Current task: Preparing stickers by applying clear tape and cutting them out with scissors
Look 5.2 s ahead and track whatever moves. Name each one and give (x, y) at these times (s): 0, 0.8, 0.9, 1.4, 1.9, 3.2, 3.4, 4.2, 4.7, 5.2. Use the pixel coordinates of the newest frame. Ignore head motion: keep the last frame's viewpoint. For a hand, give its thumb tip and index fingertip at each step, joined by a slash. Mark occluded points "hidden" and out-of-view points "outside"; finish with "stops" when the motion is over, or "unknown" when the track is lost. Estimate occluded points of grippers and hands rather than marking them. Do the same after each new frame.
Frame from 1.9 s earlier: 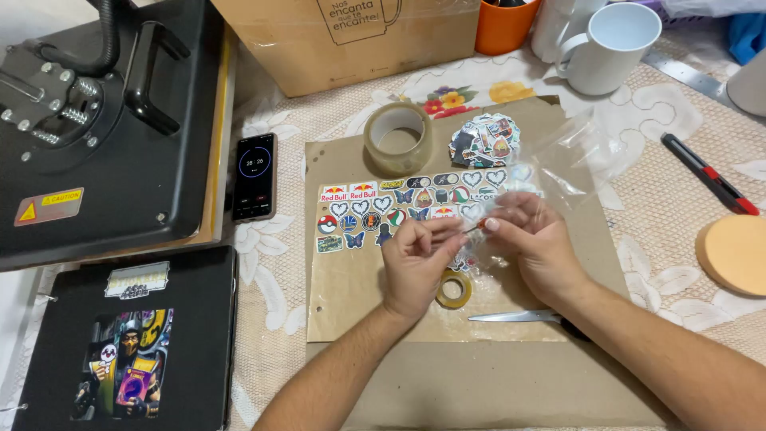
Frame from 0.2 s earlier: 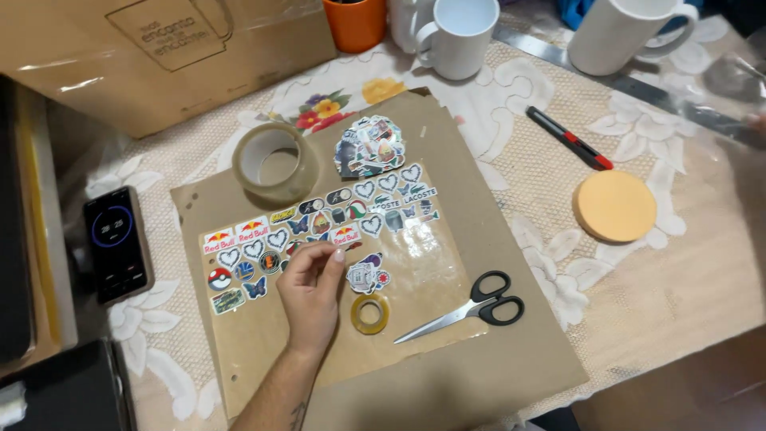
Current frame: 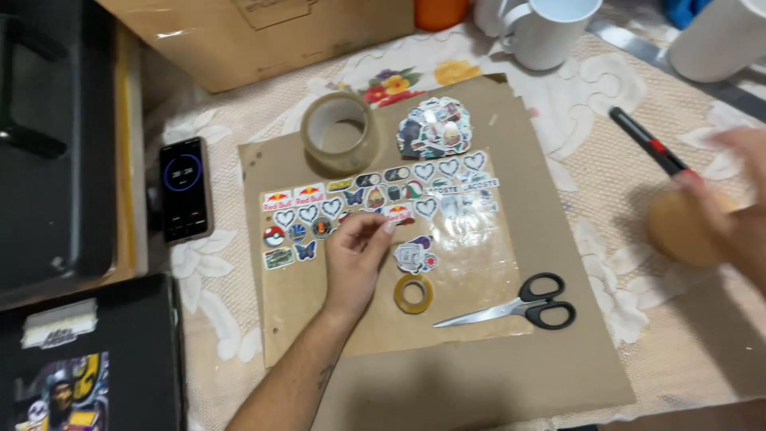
small yellow tape roll: (413, 293) (426, 302) (433, 297) (429, 299) (438, 301) (423, 316) (444, 310) (445, 296) (437, 304) (446, 289)
glossy brown sheet with rows of stickers: (389, 254) (389, 254) (389, 254) (389, 254) (389, 254) (389, 254) (392, 252) (411, 252) stops
small red sticker with white backing: (403, 221) (389, 256) (386, 257) (379, 254) stops
left hand: (390, 225)/(388, 221) (394, 259)/(400, 248) (395, 259)/(400, 249) (435, 334)/(419, 281) (435, 341)/(442, 332) (424, 354)/(411, 304) (388, 375)/(366, 300) (443, 309)/(448, 281) (431, 309)/(439, 288) (420, 295)/(427, 278)
right hand: (682, 172)/(711, 142) (434, 324)/(435, 305) (439, 322)/(441, 305) (440, 332)/(442, 309) (463, 323)/(455, 311) (441, 335)/(435, 313) (458, 321)/(459, 305) (454, 315)/(473, 297) (445, 326)/(463, 317) (442, 321)/(450, 299)

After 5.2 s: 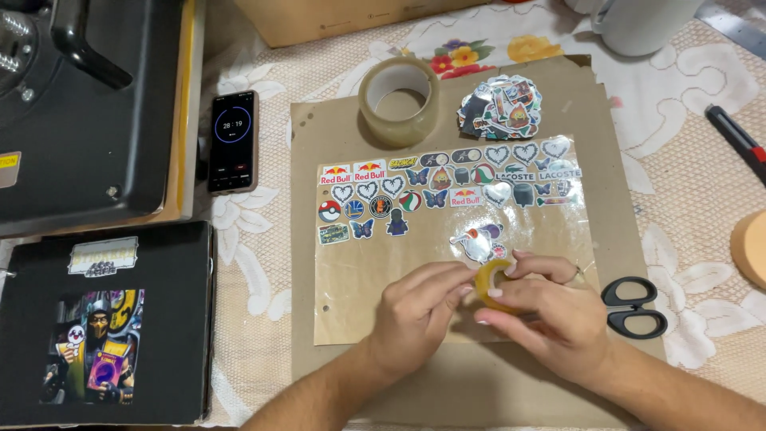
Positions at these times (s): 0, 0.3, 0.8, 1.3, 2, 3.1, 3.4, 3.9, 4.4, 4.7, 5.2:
small yellow tape roll: (497, 284) (491, 282) (503, 290) (499, 302) (500, 294) (476, 302) (474, 299) (478, 307) (466, 319) (458, 290) (449, 281)
black-handled scissors: (613, 309) (613, 309) (613, 309) (613, 309) (613, 309) (613, 309) (613, 309) (579, 320) (608, 294) (584, 304) (538, 275)
left hand: (463, 287)/(473, 270) (459, 281)/(467, 275) (446, 274)/(456, 275) (469, 293)/(480, 283) (464, 294)/(472, 289) (464, 322)/(454, 312) (466, 334)/(468, 315) (463, 313)/(455, 323) (447, 298)/(447, 302) (446, 267)/(450, 267) (438, 253)/(449, 259)
right hand: (482, 318)/(495, 296) (475, 311)/(487, 301) (515, 288)/(507, 273) (506, 278)/(488, 279) (506, 268)/(489, 269) (476, 309)/(460, 295) (479, 306)/(459, 294) (633, 322)/(582, 287) (662, 315)/(629, 276) (600, 342)/(590, 295) (552, 309)/(574, 272)

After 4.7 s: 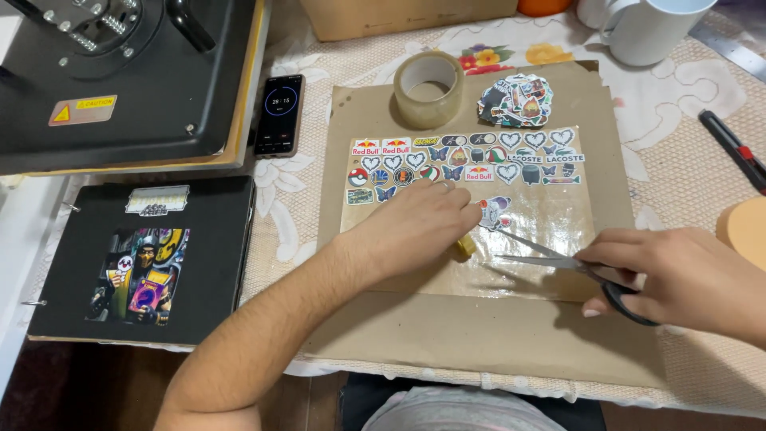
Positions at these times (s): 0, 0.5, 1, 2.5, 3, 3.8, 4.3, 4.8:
small yellow tape roll: (464, 247) (458, 240) (458, 237) (449, 208) (443, 210) (443, 202) (455, 202) (446, 209)
black-handled scissors: (574, 263) (535, 229) (533, 228) (520, 215) (510, 216) (607, 209) stops
left hand: (456, 226)/(459, 227) (450, 216)/(459, 221) (456, 216)/(459, 216) (450, 212)/(460, 164) (446, 212)/(443, 149) (437, 205)/(444, 163) (446, 207)/(446, 176) (446, 206)/(439, 180)
right hand: (590, 307)/(583, 266) (547, 272)/(569, 240) (547, 270)/(570, 240) (543, 235)/(547, 229) (558, 214)/(542, 221) (624, 248)/(624, 209) (447, 238)/(452, 193) (449, 226)/(461, 176)

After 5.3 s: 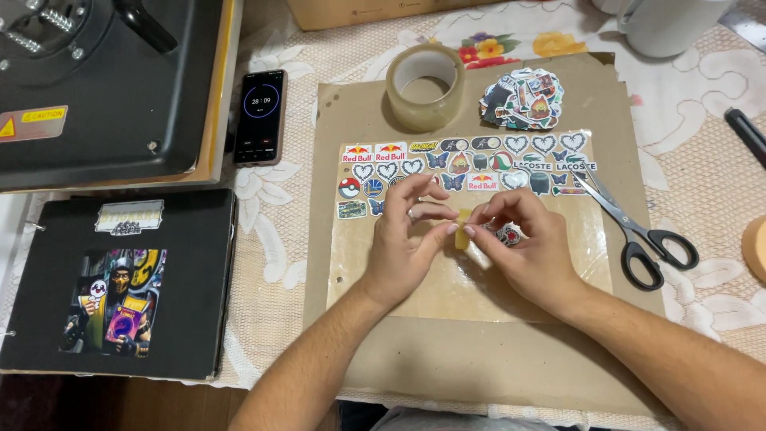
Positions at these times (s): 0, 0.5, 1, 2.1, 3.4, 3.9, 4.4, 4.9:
small yellow tape roll: (464, 232) (461, 229) (460, 233) (648, 124) (666, 131) stops
small piece of clear tape: hidden hidden hidden (434, 217) (480, 238) (494, 267) (489, 274) (493, 261)
left hand: (451, 224)/(428, 178) (459, 228)/(436, 175) (456, 229)/(445, 192) (427, 222)/(429, 211) (470, 247)/(475, 235) (464, 272)/(459, 260) (477, 280)/(491, 274) (488, 261)/(484, 240)
right hand: (466, 229)/(484, 217) (468, 227)/(469, 223) (471, 226)/(469, 225) (642, 116)/(657, 148) (490, 232)/(491, 227) (503, 260)/(496, 259) (499, 274)/(494, 279) (503, 266)/(491, 267)

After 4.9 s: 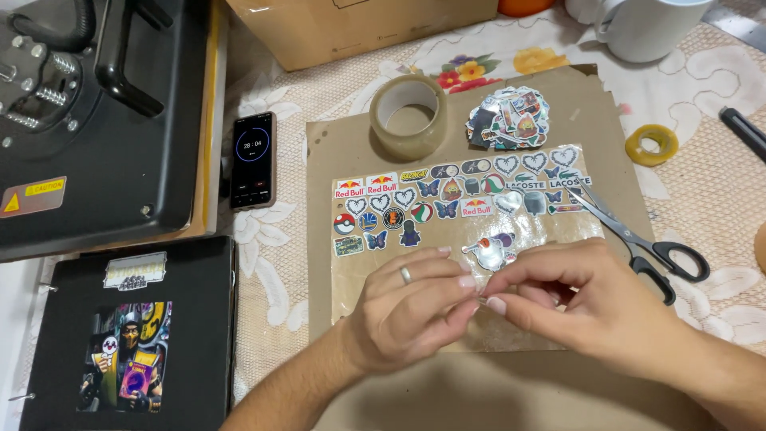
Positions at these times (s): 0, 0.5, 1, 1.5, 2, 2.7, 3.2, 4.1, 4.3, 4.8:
black-handled scissors: (630, 239) (630, 239) (630, 239) (630, 239) (630, 239) (630, 239) (647, 246) (503, 350) (500, 349) (501, 343)
small piece of clear tape: (481, 299) (474, 290) (479, 301) (485, 291) (479, 287) (461, 265) (461, 282) (484, 311) (486, 308) (487, 304)
left hand: (476, 300)/(466, 283) (462, 288)/(439, 255) (449, 275)/(456, 268) (457, 294)/(462, 284) (472, 292)/(472, 280) (451, 272)/(459, 267) (455, 288)/(458, 285) (474, 314)/(488, 303) (475, 312)/(486, 302) (468, 294)/(492, 287)
right hand: (493, 303)/(482, 303) (497, 303)/(489, 287) (505, 304)/(495, 291) (506, 304)/(510, 302) (528, 262)/(487, 287) (635, 233)/(620, 206) (670, 288)/(669, 230) (491, 392)/(506, 341) (488, 388)/(502, 335) (490, 374)/(506, 337)

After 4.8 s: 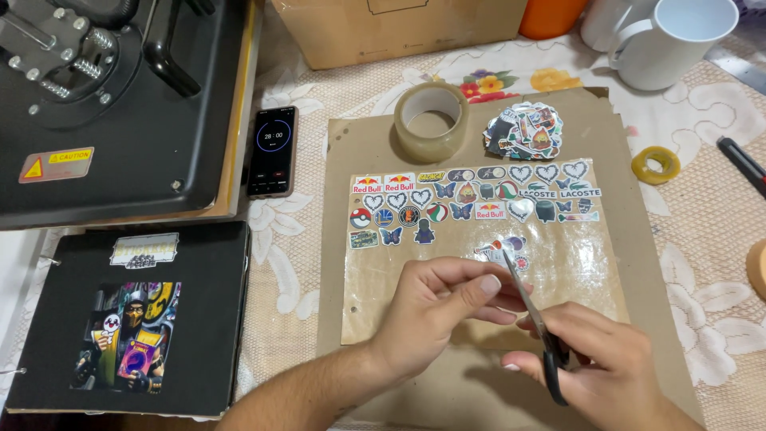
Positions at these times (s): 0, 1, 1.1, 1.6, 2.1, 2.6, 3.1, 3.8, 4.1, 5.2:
black-handled scissors: (539, 323) (608, 368) (633, 333) (661, 221) stops
small red sticker with white backing: (492, 245) (492, 245) (492, 245) (492, 245) (483, 248) (484, 242) (461, 291) (477, 314) (485, 340) (487, 324)
small piece of clear tape: (512, 296) (497, 299) (465, 254) (428, 251) (393, 245) (398, 246) (438, 266) (470, 307) hidden hidden
left hand: (497, 284)/(516, 281) (494, 275)/(506, 221) (456, 235)/(460, 196) (425, 258)/(423, 228) (383, 241)/(361, 212) (388, 243)/(365, 209) (430, 281)/(427, 272) (484, 394)/(472, 320) (445, 417)/(472, 336) (468, 341)/(414, 346)
right hand: (507, 367)/(523, 332) outside (593, 379)/(588, 325) (609, 272)/(590, 245) (499, 257)/(493, 245) (498, 248)/(496, 246) (476, 295)/(464, 286) (481, 310)/(478, 290) (483, 320)/(460, 311) (494, 326)/(505, 303)

